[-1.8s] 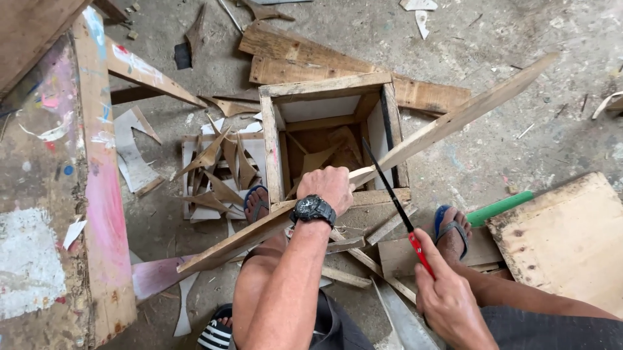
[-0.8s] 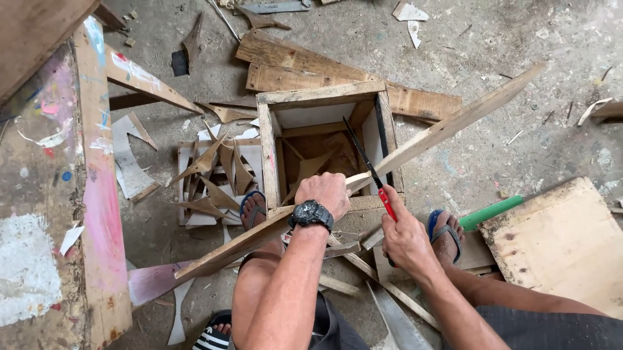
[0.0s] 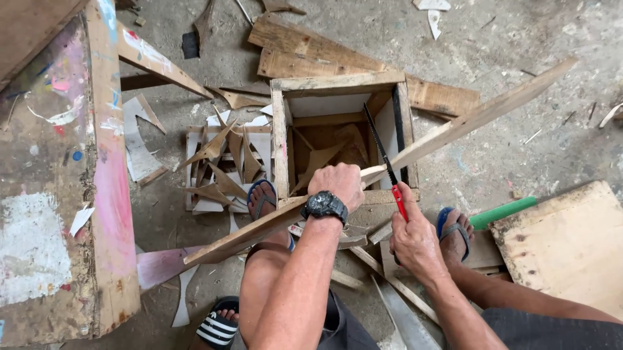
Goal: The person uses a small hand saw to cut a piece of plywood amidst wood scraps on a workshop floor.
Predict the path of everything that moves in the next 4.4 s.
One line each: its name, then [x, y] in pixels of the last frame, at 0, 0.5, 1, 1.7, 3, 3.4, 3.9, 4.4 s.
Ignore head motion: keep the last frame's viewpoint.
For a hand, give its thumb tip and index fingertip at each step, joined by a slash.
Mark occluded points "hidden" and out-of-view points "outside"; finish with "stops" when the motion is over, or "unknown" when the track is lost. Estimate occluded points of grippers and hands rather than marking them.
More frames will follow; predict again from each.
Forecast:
small hand saw with red handle: [395, 186] [394, 187] [421, 216] [419, 242] [404, 206] [398, 194] [423, 236] [416, 216]
right hand: [393, 215]/[395, 186] [397, 215]/[397, 181] [423, 256]/[439, 216] [428, 279]/[426, 241] [414, 233]/[412, 200] [407, 220]/[404, 188] [435, 271]/[432, 232] [428, 247]/[426, 212]

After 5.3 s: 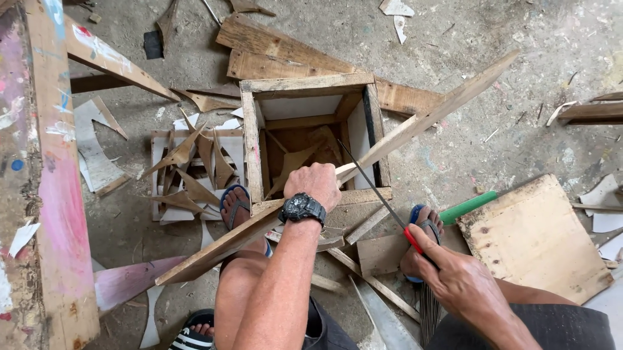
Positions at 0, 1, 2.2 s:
small hand saw with red handle: [404, 228] [413, 222] [390, 191]
right hand: [416, 263]/[410, 227] [433, 243]/[422, 219] [401, 215]/[400, 188]

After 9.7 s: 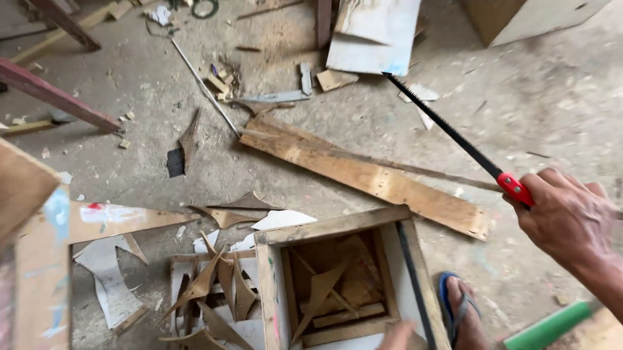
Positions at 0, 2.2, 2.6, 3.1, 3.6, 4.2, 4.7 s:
small hand saw with red handle: [498, 176] outside outside outside outside outside outside
weathered plank with dark paint-speckled face: [438, 176] [465, 280] [530, 330] outside [424, 317] [421, 302] [409, 322]
left hand: [415, 337]/[418, 320] outside outside outside [324, 347]/outside [300, 285]/[276, 264] [276, 337]/[281, 340]
right hand: [510, 194]/[532, 203] outside outside outside outside outside outside

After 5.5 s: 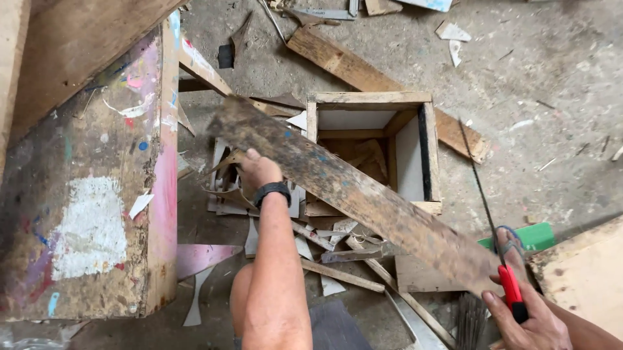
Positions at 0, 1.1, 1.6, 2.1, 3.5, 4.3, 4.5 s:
small hand saw with red handle: [502, 262] [430, 223] [425, 217] [402, 222] [404, 220] [406, 222] [398, 211]
weathered plank with dark paint-speckled face: [355, 194] [375, 206] [376, 208] [378, 212] [375, 208] stops
left hand: [249, 153]/[258, 156] [358, 169]/[342, 136] [366, 166]/[341, 143] [365, 165]/[338, 135] stops
right hand: [487, 295]/[497, 274] [441, 265]/[444, 230] [431, 248]/[432, 228] [409, 256]/[413, 229] [415, 253]/[417, 227] [417, 257]/[418, 230] [411, 239]/[411, 213]

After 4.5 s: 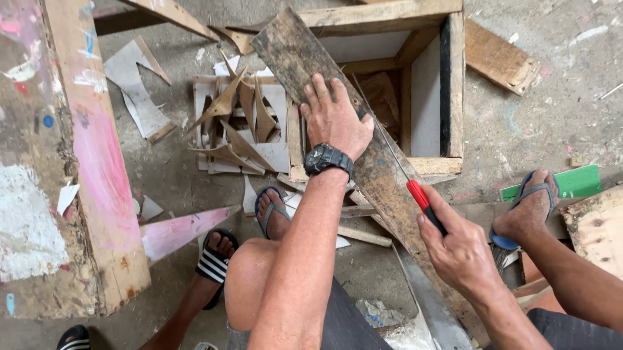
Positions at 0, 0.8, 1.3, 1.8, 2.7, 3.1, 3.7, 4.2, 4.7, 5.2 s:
small hand saw with red handle: [409, 181] [410, 178] [410, 176] [428, 182] [405, 170] [413, 178] [403, 170] [402, 178] [395, 155] [406, 173]
right hand: [422, 218]/[425, 182] [422, 217]/[425, 184] [423, 217]/[424, 183] [441, 226]/[445, 191] [418, 211]/[420, 178] [426, 219]/[428, 185] [412, 211]/[416, 175] [413, 222]/[419, 185] [410, 190]/[410, 159] [419, 214]/[420, 178]

